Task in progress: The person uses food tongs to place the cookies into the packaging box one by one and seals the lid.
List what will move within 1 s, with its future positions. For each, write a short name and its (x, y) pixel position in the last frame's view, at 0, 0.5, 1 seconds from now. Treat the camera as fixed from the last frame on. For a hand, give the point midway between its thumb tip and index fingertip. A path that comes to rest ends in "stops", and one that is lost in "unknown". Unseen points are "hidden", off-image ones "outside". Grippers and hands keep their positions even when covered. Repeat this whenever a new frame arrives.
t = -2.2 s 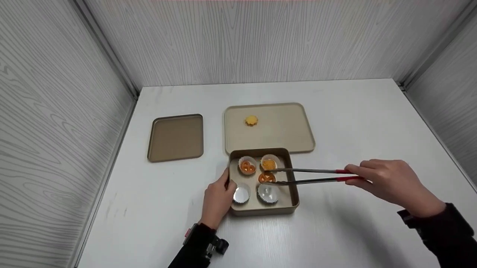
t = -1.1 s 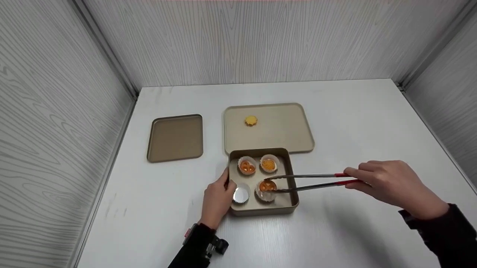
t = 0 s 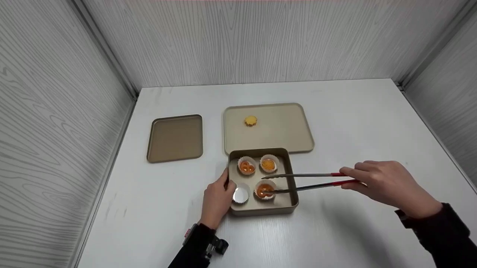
metal tongs with red handles: (325, 180) (326, 176) (332, 161)
right hand: (340, 177) (341, 173) (347, 162)

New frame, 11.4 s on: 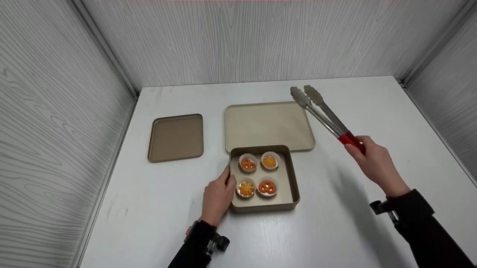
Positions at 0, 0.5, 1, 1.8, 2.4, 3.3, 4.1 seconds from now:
metal tongs with red handles: (336, 128) (347, 130) (356, 135) (356, 143) (352, 145) stops
right hand: (347, 140) (355, 141) (360, 145) (360, 154) (355, 156) (352, 160) (352, 164)

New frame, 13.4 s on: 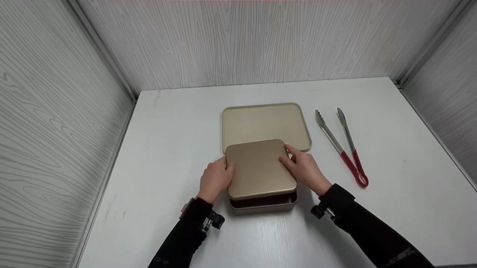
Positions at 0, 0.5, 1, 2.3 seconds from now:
square gold tin lid: (260, 168) (262, 168) (263, 167) (265, 178)
right hand: (279, 147) (282, 146) (284, 147) (287, 158)

